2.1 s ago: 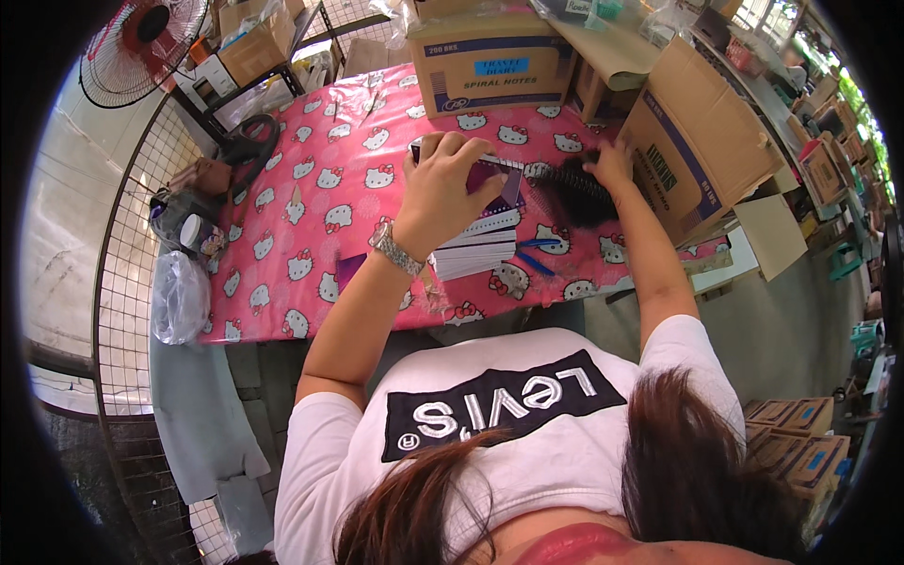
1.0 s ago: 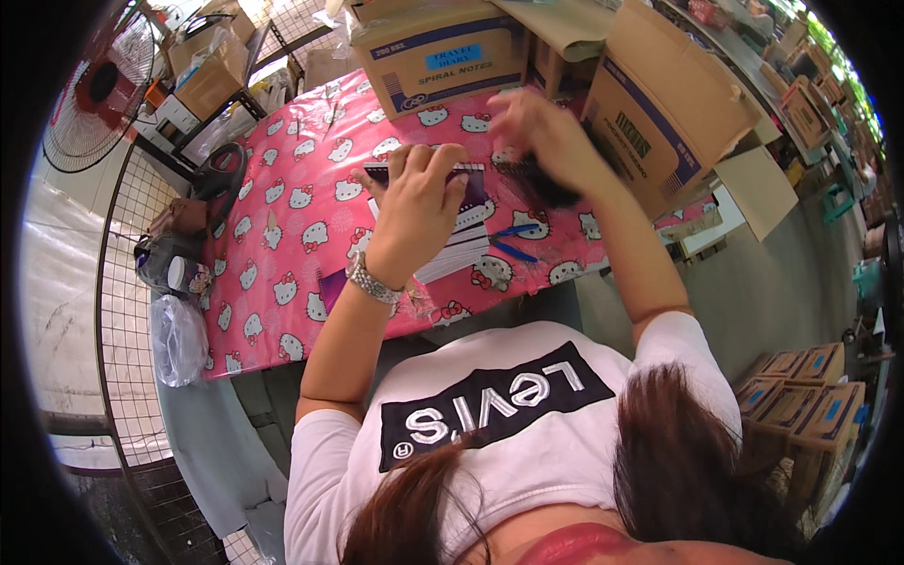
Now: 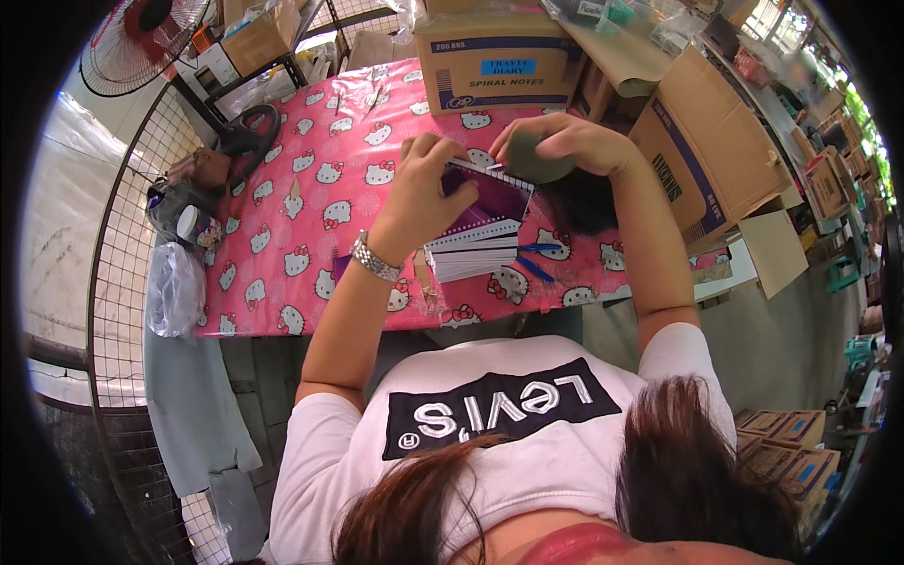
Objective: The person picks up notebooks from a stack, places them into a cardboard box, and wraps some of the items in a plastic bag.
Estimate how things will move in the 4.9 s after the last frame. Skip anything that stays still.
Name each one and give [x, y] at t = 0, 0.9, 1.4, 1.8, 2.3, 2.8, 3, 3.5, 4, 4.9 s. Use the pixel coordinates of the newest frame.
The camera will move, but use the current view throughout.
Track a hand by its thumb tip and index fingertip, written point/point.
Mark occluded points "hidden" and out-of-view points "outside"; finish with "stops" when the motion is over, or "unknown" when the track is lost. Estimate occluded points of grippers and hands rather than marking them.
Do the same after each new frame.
blue-handled pliers: [535, 258] [535, 258] [535, 258] [535, 258] [535, 258] [535, 258] [535, 258] [525, 263] [538, 205] [521, 190]
dark green rubber pad: [537, 155] [489, 140] [583, 167] hidden hidden hidden hidden [592, 173] stops
purple spiral notebook: [483, 191] [480, 184] [488, 176] [492, 170] [476, 172] [475, 174] [476, 172] [479, 163] [483, 169] [341, 173]
left hand: [472, 184]/[464, 158] [464, 175]/[452, 151] [463, 166]/[451, 153] [468, 164]/[456, 154] [454, 169]/[444, 159] [452, 170]/[434, 146] [452, 169]/[434, 148] [448, 161]/[441, 151] [447, 170]/[442, 161] [318, 196]/[317, 173]
right hand: [539, 148]/[508, 158] [491, 144]/[478, 147] [576, 168]/[596, 153] [496, 137]/[493, 128] [475, 154]/[476, 142] [491, 170]/[469, 157] [484, 165]/[460, 145] [520, 266]/[529, 244] [518, 223]/[540, 174] [520, 197]/[525, 159]

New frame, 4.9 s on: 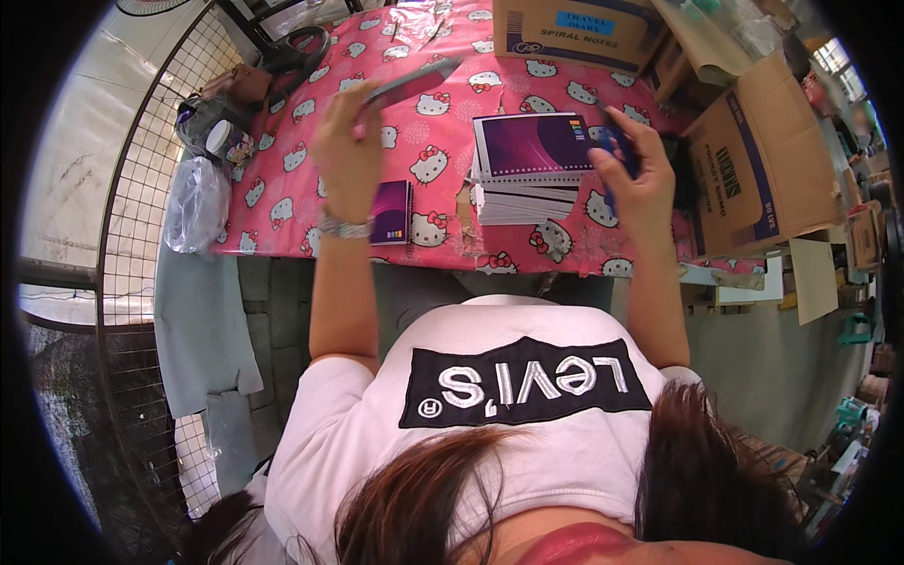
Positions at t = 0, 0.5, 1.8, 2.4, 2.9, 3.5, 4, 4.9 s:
blue-handled pliers: [612, 144] [580, 241] stops
dark green rubber pad: [667, 150] [667, 150] [667, 150] [667, 150] [667, 150] hidden hidden [594, 115]
purple spiral notebook: [410, 85] [401, 207] hidden [390, 197] stops
purple spiral notebook: [534, 145] [534, 145] [579, 85] [552, 117] [571, 127] [565, 130] [566, 125] [561, 124]
black spiral coil: hidden hidden [624, 151] [599, 147] [612, 158] [628, 174] [611, 134] [612, 136]
left hand: [376, 108]/[380, 83] [400, 199]/[391, 172] [550, 97]/[538, 90] [511, 102]/[505, 43] [563, 113]/[574, 98] [574, 123]/[579, 110] [588, 136]/[592, 113] [575, 140]/[559, 110]
right hand: [597, 153]/[609, 116] [604, 170]/[616, 167] [594, 151]/[598, 133] [570, 141]/[577, 122] [609, 143]/[630, 108] [620, 129]/[609, 114] [609, 129]/[608, 92] [610, 124]/[591, 110]

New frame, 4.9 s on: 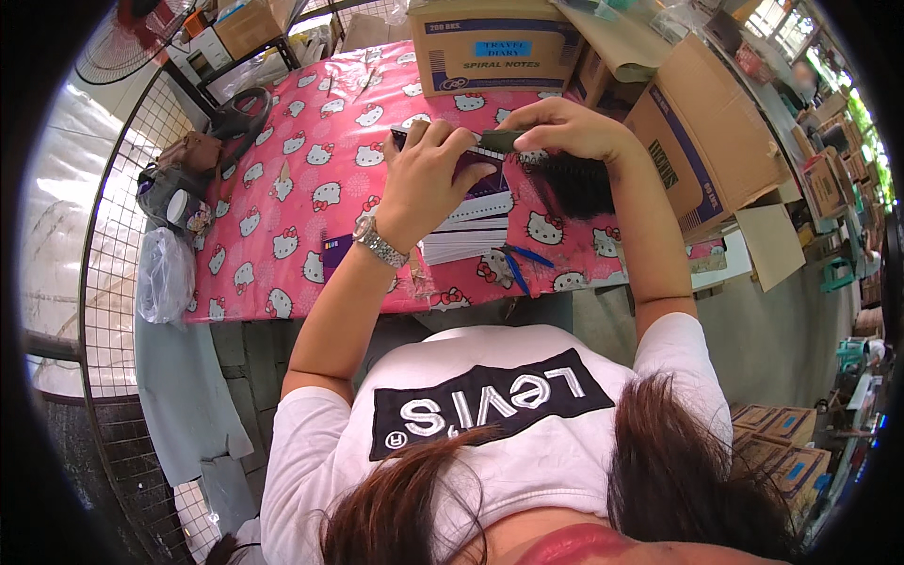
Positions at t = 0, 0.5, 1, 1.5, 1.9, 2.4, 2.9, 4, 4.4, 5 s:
blue-handled pliers: [520, 263] [520, 263] [520, 263] [520, 263] [520, 263] [531, 189] [450, 203] [533, 259] stops
dark green rubber pad: [503, 141] [531, 112] [472, 117] [478, 109] [594, 154] stops
purple spiral notebook: [459, 161] [467, 162] [474, 157] [466, 159] [454, 147] [450, 147] [439, 124] [350, 263] [351, 265] [350, 274]
black spiral coil: [525, 157] [481, 145] [480, 135] [468, 136] [452, 122] [447, 125] hidden hidden hidden hidden
left hand: [489, 169]/[469, 144] [490, 171]/[464, 134] [460, 147]/[440, 124] [436, 144]/[431, 131] [408, 141]/[412, 137] [410, 149]/[410, 140] [399, 164]/[400, 143] [331, 284]/[320, 283] [340, 276]/[337, 270] [342, 285]/[338, 268]
right hand: [519, 146]/[503, 136] [564, 94]/[502, 101] [498, 114]/[465, 109] [488, 116]/[482, 107] [552, 208]/[572, 180] [516, 205]/[535, 168] [445, 206]/[441, 189] [417, 287]/[412, 272] [352, 269]/[361, 263] [357, 277]/[361, 252]

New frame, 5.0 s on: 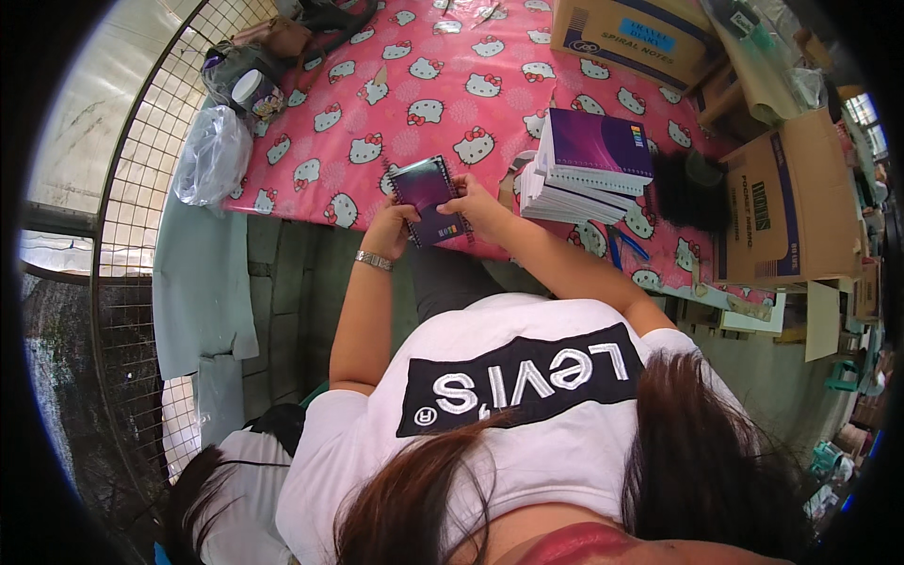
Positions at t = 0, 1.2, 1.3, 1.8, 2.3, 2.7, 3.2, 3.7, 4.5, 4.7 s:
blue-handled pliers: [623, 244] [623, 244] [623, 244] [623, 244] [611, 240] [517, 260] [445, 236] [448, 235] [458, 243] [455, 242]
left hand: [418, 211]/[417, 191] [397, 200]/[390, 195] [404, 205]/[398, 199] [410, 205]/[405, 197] [438, 223]/[423, 194] [416, 247]/[407, 252] [420, 246]/[423, 251] [418, 248]/[422, 248] [392, 243]/[403, 241] [431, 208]/[413, 219]
right hand: [439, 206]/[446, 181] [451, 218]/[450, 212] [440, 218]/[433, 214] [439, 220]/[434, 222] [598, 246]/[613, 231] [533, 271]/[524, 247] [456, 234]/[448, 220] [462, 233]/[460, 226] [463, 253]/[457, 228] [459, 253]/[456, 227]

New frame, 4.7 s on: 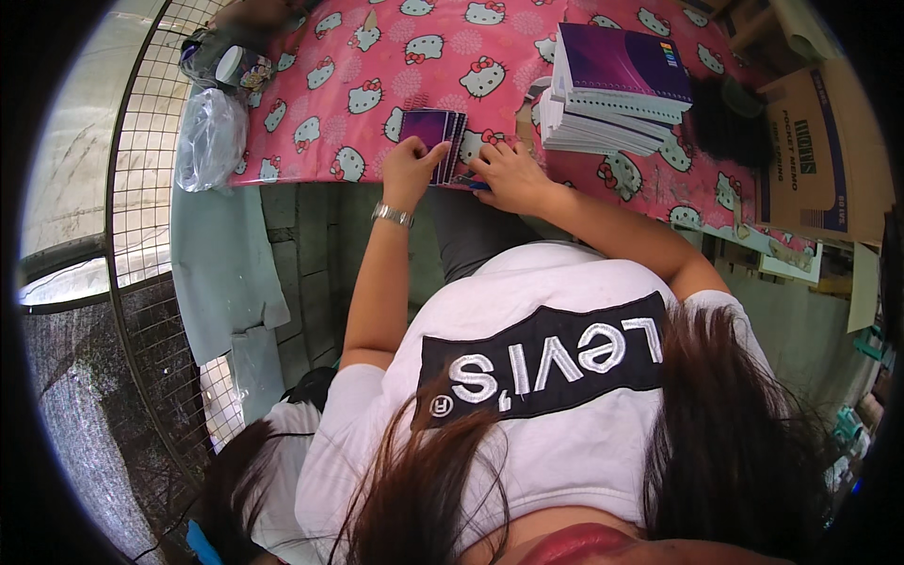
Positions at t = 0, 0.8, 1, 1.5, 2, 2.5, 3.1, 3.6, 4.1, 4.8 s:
blue-handled pliers: [475, 182] [473, 182] [470, 180] [480, 140] [464, 138] [466, 144] [452, 174] [459, 175] [461, 176] [489, 167]
left hand: [445, 147]/[427, 161] [461, 157]/[434, 159] [461, 157]/[435, 159] [399, 152]/[395, 170] [409, 188]/[390, 184] [453, 180]/[443, 192] [446, 187]/[438, 194] [448, 191]/[440, 194] [450, 186]/[449, 195] [156, 151]/[179, 152]
right hand: [481, 193]/[475, 165] [475, 195]/[473, 168] [471, 197]/[466, 173] [466, 160]/[470, 157] [457, 159]/[458, 148] [470, 155]/[467, 136] [472, 173]/[468, 163] [473, 166]/[473, 159] [472, 168]/[477, 163] [499, 179]/[495, 158]

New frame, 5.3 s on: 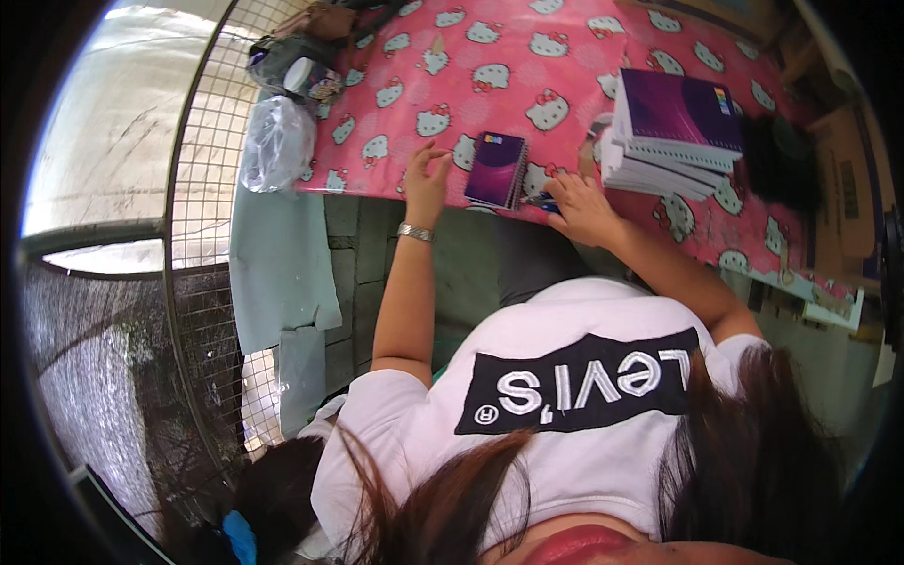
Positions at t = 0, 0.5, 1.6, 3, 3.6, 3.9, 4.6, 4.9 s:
blue-handled pliers: [545, 203] [532, 208] [533, 209] [714, 220] [719, 229] stops
purple spiral notebook: [496, 169] [499, 166] [498, 165] [438, 150] hidden hidden hidden hidden
purple punched notebook: [679, 112] [679, 112] [679, 112] [679, 112] [693, 103] [694, 103] [687, 91] [695, 91]
black spiral coil: hidden hidden hidden hidden hidden hidden [732, 155] [724, 130]
left hand: [446, 157]/[442, 154] [518, 185]/[501, 167] [516, 184]/[501, 167] [475, 84]/[466, 64] [686, 142]/[699, 118] [686, 136]/[700, 118] [682, 106]/[692, 90] [688, 97]/[705, 85]
right hand: [551, 217]/[548, 191] [534, 225]/[525, 198] [532, 223]/[529, 202] [696, 224]/[707, 210] [718, 143]/[721, 138] [715, 145]/[720, 135] [735, 147]/[715, 120] [729, 144]/[716, 124]

